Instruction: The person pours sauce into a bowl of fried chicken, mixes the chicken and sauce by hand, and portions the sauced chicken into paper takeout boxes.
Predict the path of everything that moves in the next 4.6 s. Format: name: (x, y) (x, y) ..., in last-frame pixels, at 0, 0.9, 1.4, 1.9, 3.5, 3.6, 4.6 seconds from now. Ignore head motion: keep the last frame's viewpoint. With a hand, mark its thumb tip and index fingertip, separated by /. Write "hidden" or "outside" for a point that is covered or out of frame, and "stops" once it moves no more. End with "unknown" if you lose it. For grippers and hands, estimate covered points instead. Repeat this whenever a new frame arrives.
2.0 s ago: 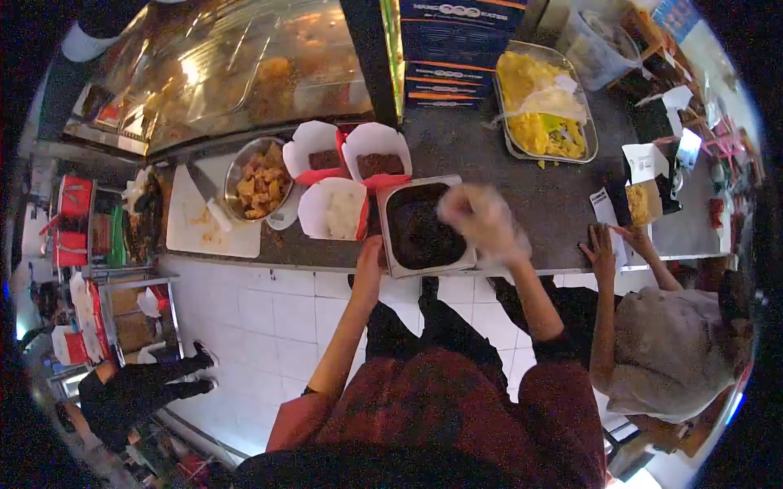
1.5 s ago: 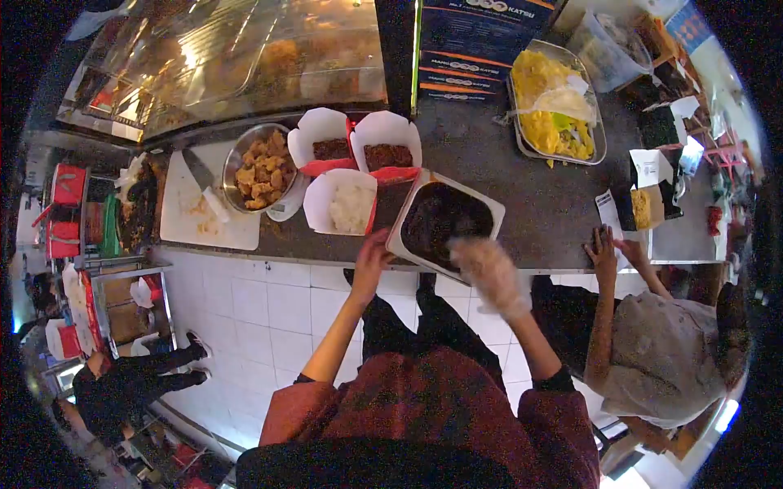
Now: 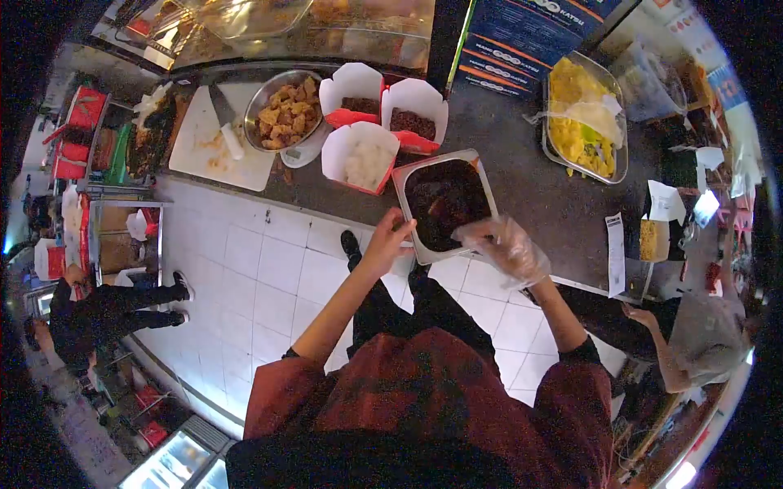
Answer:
square steel sauce pan: (447, 205) (371, 150) (186, 111) (187, 114) (211, 95) (211, 94) (226, 96)
black sauce ladle: (450, 227) (395, 189) (210, 97) (219, 105) (288, 76) (274, 78) (233, 96)
left hand: (412, 220)/(408, 219) (266, 191)/(266, 171) (152, 143)/(153, 136) (162, 142)/(163, 137) (179, 126)/(178, 121) (179, 125)/(178, 120) (189, 128)/(188, 128)
right hand: (476, 240)/(471, 235) (471, 208)/(474, 198) (251, 82)/(255, 82) (230, 103)/(231, 99) (321, 78)/(326, 84) (308, 80)/(315, 88) (257, 91)/(264, 94)

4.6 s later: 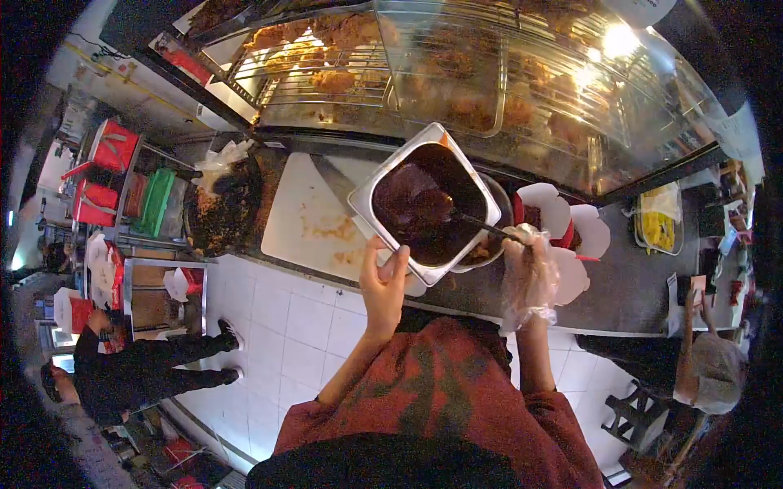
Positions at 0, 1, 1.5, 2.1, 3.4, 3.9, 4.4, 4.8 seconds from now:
square steel sauce pan: (427, 204) (356, 197) (348, 207) (362, 203) (421, 192) (416, 195) (352, 187) (355, 194)
black sauce ladle: (465, 218) (482, 231) (474, 211) (495, 222) (430, 233) (470, 209) (479, 217) (484, 239)
left hand: (403, 251)/(391, 246) (334, 241)/(329, 240) (330, 254)/(324, 253) (338, 248)/(331, 247) (402, 244)/(390, 237) (394, 243)/(381, 236) (335, 233)/(328, 232) (335, 239)/(328, 239)
right hand: (536, 237)/(523, 232) (523, 248)/(525, 236) (511, 230)/(508, 217) (521, 244)/(523, 229) (473, 264)/(473, 256) (519, 238)/(525, 233) (540, 234)/(532, 232) (525, 261)/(527, 251)

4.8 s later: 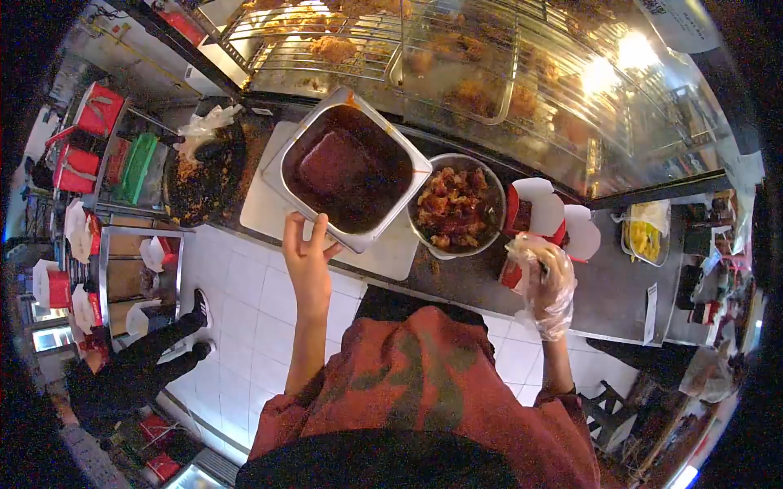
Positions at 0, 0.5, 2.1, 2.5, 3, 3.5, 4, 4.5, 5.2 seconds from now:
square steel sauce pan: (349, 169) (344, 172) (420, 178) (361, 170) (337, 172) (343, 171) (356, 175) (422, 179) (430, 188)
black sauce ladle: (482, 230) (476, 204) (458, 202) (512, 195) (484, 212) (495, 230) (490, 222) (481, 210) (458, 210)
left hand: (322, 216)/(315, 216) (321, 221)/(312, 223) (393, 228)/(381, 223) (335, 218)/(326, 220) (315, 220)/(305, 224) (320, 217)/(310, 222) (332, 221)/(322, 220) (391, 226)/(382, 223) (402, 241)/(391, 236)
right hand: (523, 256)/(526, 247) (502, 227)/(504, 218) (500, 232)/(507, 227) (559, 231)/(557, 223) (525, 229)/(528, 223) (531, 277)/(534, 270) (522, 259)/(524, 250) (520, 244)/(524, 233) (525, 241)/(514, 238)

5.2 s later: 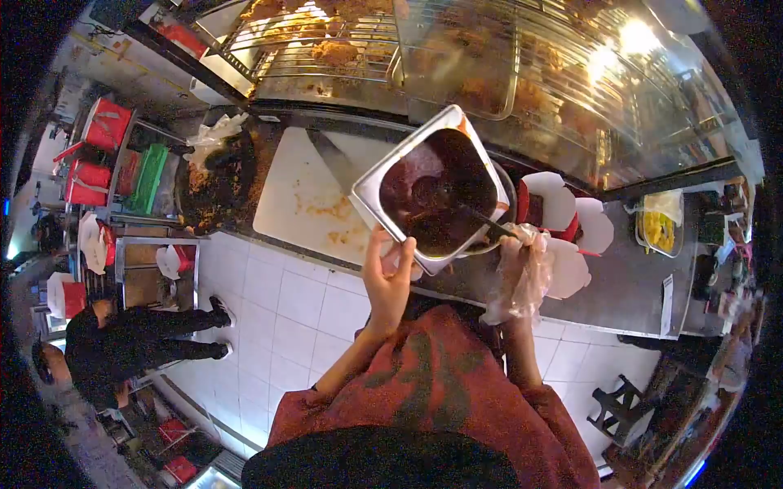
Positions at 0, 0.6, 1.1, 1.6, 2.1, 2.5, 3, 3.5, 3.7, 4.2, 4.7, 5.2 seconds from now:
square steel sauce pan: (433, 189) (359, 185) (363, 190) (367, 194) (378, 202) (224, 193) (197, 189) stops
black sauce ladle: (465, 209) (496, 224) (502, 228) (525, 216) (424, 214) (247, 200) (209, 160) stops
round steel bowl of fried chicken: (492, 218) (492, 218) (492, 218) (492, 218) (492, 218) (492, 218) (492, 218) (449, 186) (461, 190) (424, 189) (386, 180) (371, 188)
left hand: (410, 243)/(400, 238) (341, 229)/(333, 233) (344, 234)/(334, 233) (347, 236)/(338, 241) (353, 244)/(349, 239) (216, 231)/(216, 230) (195, 216)/(198, 213) (353, 212)/(352, 203) (421, 217)/(418, 210) (388, 215)/(383, 199) (347, 197)/(346, 191) (329, 198)/(328, 191)
right hand: (534, 238)/(524, 235) (530, 249)/(527, 245) (541, 265)/(547, 256) (560, 256)/(561, 257) (473, 234)/(468, 230) (501, 217)/(513, 198) (455, 223)/(458, 185) (461, 198)/(477, 173) (458, 213)/(462, 179) (429, 198)/(436, 160) (391, 195)/(395, 159) (373, 201)/(401, 161)

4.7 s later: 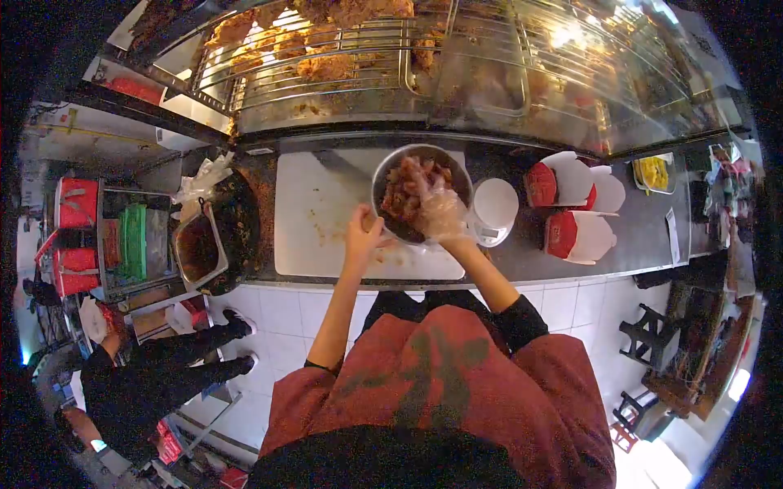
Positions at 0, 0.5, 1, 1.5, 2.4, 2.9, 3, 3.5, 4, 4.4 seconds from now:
round steel bowl of fried chicken: (421, 194) (405, 205) (413, 201) (413, 201) (413, 201) (413, 201) (413, 201) (408, 202) (406, 202) (400, 199)
red and white takeout box with dark rice: (559, 181) (559, 181) (561, 178) (522, 190) (516, 185) stops
left hand: (381, 219)/(376, 212) (362, 224)/(355, 217) (551, 189)/(539, 165) (513, 195)/(496, 166) (478, 251)/(489, 240) (521, 275)/(524, 264) (515, 279)/(518, 268) (375, 236)/(369, 229) (378, 238)/(369, 231) (376, 235)/(360, 224)
right hand: (420, 204)/(418, 168) (408, 216)/(426, 169) (403, 213)/(406, 180) (401, 215)/(410, 184) (425, 241)/(435, 209) (415, 218)/(419, 183) (415, 208)/(419, 171) (402, 180)/(399, 170) (392, 197)/(389, 184) (390, 194)/(383, 174)

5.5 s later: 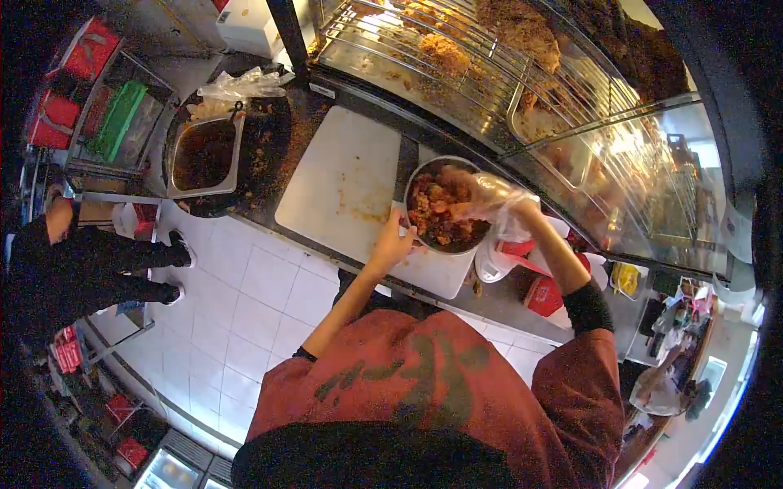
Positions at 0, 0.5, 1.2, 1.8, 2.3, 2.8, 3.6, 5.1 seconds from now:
round steel bowl of fried chicken: (449, 205) (449, 204) (447, 201) (449, 201) (449, 201) (450, 203) (468, 210) (522, 217)
handful of sauced chicken pieces: hidden hidden hidden hidden hidden hidden (447, 203) (596, 234)
left hand: (419, 227)/(408, 214) (411, 225)/(404, 216) (415, 224)/(401, 202) (412, 228)/(403, 210) (415, 226)/(405, 208) (411, 228)/(404, 215) (423, 235)/(413, 226) (391, 213)/(386, 205)
right hand: (466, 206)/(461, 173) (438, 225)/(425, 190) (454, 228)/(435, 203) (448, 206)/(434, 175) (462, 202)/(447, 167) (451, 207)/(449, 190) (439, 214)/(432, 193) (585, 241)/(592, 231)

